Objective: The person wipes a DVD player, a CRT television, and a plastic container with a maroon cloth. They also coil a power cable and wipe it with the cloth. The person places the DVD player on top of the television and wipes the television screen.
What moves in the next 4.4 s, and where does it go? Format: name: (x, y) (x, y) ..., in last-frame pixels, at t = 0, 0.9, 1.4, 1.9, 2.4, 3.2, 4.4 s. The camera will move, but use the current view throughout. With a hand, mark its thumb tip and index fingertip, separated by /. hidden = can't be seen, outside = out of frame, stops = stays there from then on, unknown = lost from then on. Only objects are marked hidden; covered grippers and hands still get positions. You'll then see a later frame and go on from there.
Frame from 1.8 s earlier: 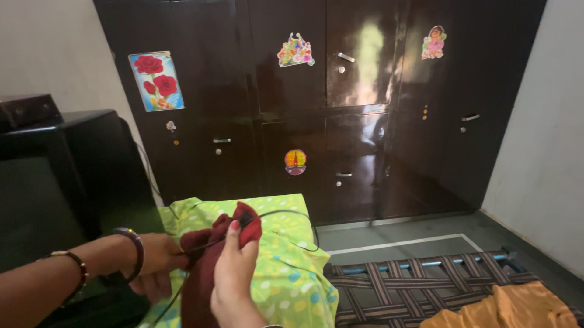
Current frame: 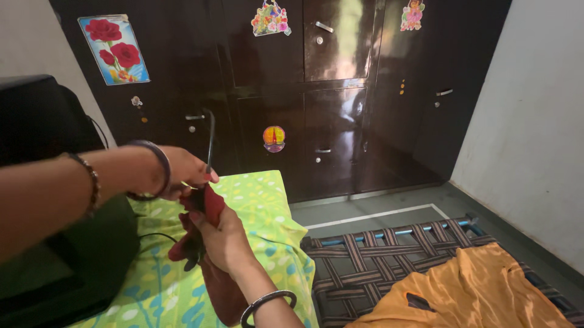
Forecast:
maroon cloth: (206, 241) (294, 176) (169, 210) outside outside outside outside
left hand: (202, 161)/(218, 156) (278, 162)/(277, 171) (116, 204)/(108, 198) outside outside outside outside
right hand: (193, 212)/(190, 200) (285, 168)/(293, 163) (207, 180)/(211, 172) (23, 192)/(71, 169) outside outside outside

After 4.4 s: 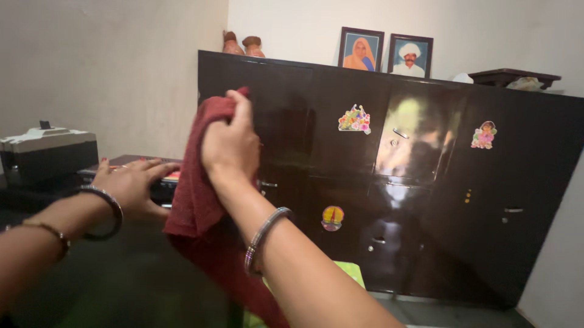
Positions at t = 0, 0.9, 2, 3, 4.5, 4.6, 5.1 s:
maroon cloth: (201, 187) (187, 201) (166, 195) (146, 210) (187, 232) (187, 233) (226, 262)
left hand: (175, 222)/(169, 165) (167, 213)/(158, 161) (128, 166)/(136, 158) (133, 159)/(138, 154) (144, 166)/(161, 152) (172, 172)/(189, 161) (244, 200)/(245, 186)
right hand: (221, 112)/(230, 99) (178, 154)/(184, 151) (162, 155)/(166, 151) (141, 162)/(149, 156) (186, 210)/(232, 170) (190, 210)/(231, 172) (225, 211)/(233, 184)

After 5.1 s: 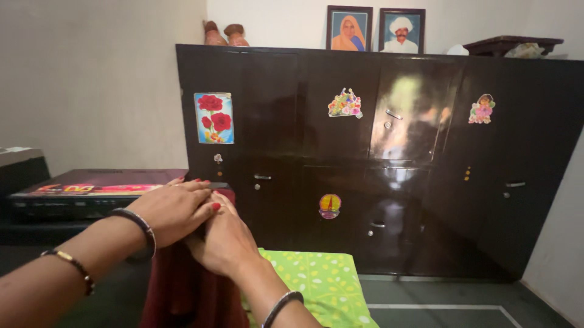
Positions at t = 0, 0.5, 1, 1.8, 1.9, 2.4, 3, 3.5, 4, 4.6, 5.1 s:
maroon cloth: (187, 287) (195, 269) (198, 267) (211, 319) outside outside outside outside outside outside outside
left hand: (209, 213)/(212, 196) (218, 200)/(210, 192) (250, 207)/(244, 190) (182, 306)/(197, 263) (148, 318)/(166, 265) outside/(39, 296) outside outside outside outside outside
right hand: (183, 229)/(194, 196) (195, 199)/(194, 186) (200, 210)/(204, 193) (157, 294)/(177, 258) (127, 312)/(153, 264) outside/(36, 301) outside outside outside outside outside

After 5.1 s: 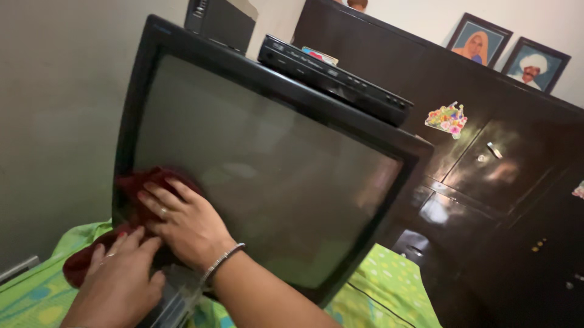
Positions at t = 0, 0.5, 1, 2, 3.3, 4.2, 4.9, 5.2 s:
maroon cloth: (137, 205) (237, 238) (160, 168) (289, 220) (300, 281) (163, 240) (264, 248) (364, 301)
left hand: (161, 275)/(151, 237) (203, 294)/(205, 250) (206, 256)/(193, 208) (256, 268)/(255, 203) outside/(231, 257) (199, 327)/(185, 273) (240, 290)/(207, 199) (333, 269)/(314, 259)
right hand: (162, 236)/(151, 223) (276, 249)/(258, 237) (190, 181)/(178, 139) (305, 194)/(276, 188) (331, 278)/(314, 269) (187, 265)/(181, 260) (297, 186)/(278, 172) (441, 209)/(421, 193)

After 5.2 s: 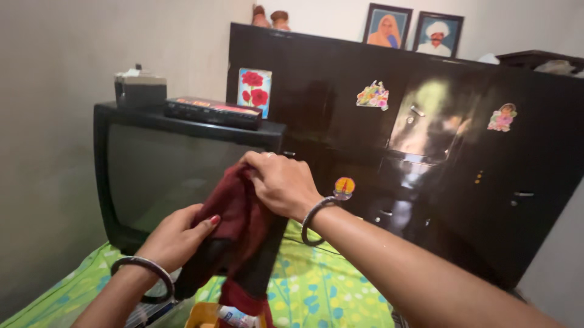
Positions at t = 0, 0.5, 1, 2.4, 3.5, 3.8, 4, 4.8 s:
maroon cloth: (235, 228) (299, 249) outside (313, 296) (299, 285) (311, 277) (302, 287) (305, 290)
orange plastic container: (224, 318) (224, 318) outside outside (276, 265) (271, 287) (266, 257) (257, 306)
left hand: (220, 218)/(219, 218) (292, 229)/(307, 222) outside/(250, 326) (233, 290)/(233, 294) (270, 257)/(296, 273) (287, 242)/(306, 260) (278, 232)/(298, 250) (281, 243)/(297, 259)
right hand: (251, 172)/(247, 167) (302, 225)/(298, 200) (295, 317)/(284, 297) (313, 292)/(316, 276) (301, 285)/(312, 259) (312, 268)/(322, 242) (307, 289)/(309, 258) (306, 268)/(309, 245)

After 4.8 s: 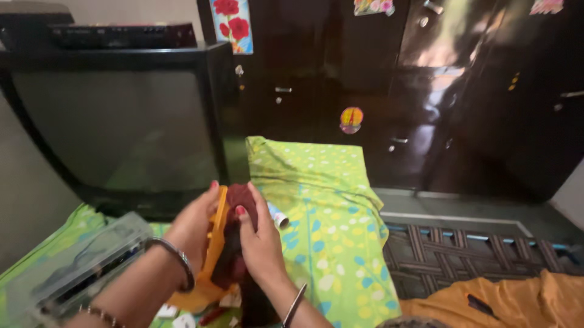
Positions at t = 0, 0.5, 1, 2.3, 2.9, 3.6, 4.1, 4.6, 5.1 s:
maroon cloth: (235, 237) (239, 252) (223, 242) (0, 264) outside outside (4, 303) (39, 236) (67, 263)
orange plastic container: (210, 255) (208, 253) (198, 257) hidden outside (34, 272) (77, 306) (103, 303) (102, 306)
left hand: (208, 185)/(233, 202) (212, 185)/(236, 202) (204, 192)/(231, 210) outside/(42, 180) outside/(9, 216) outside/(26, 234) (10, 267)/(63, 245) (51, 253)/(88, 240) (94, 250)/(106, 218)
right hand: (234, 212)/(243, 184) (228, 216)/(235, 181) (218, 221)/(227, 187) outside outside outside (3, 271)/(12, 220) (41, 198)/(51, 179) (50, 215)/(73, 191)

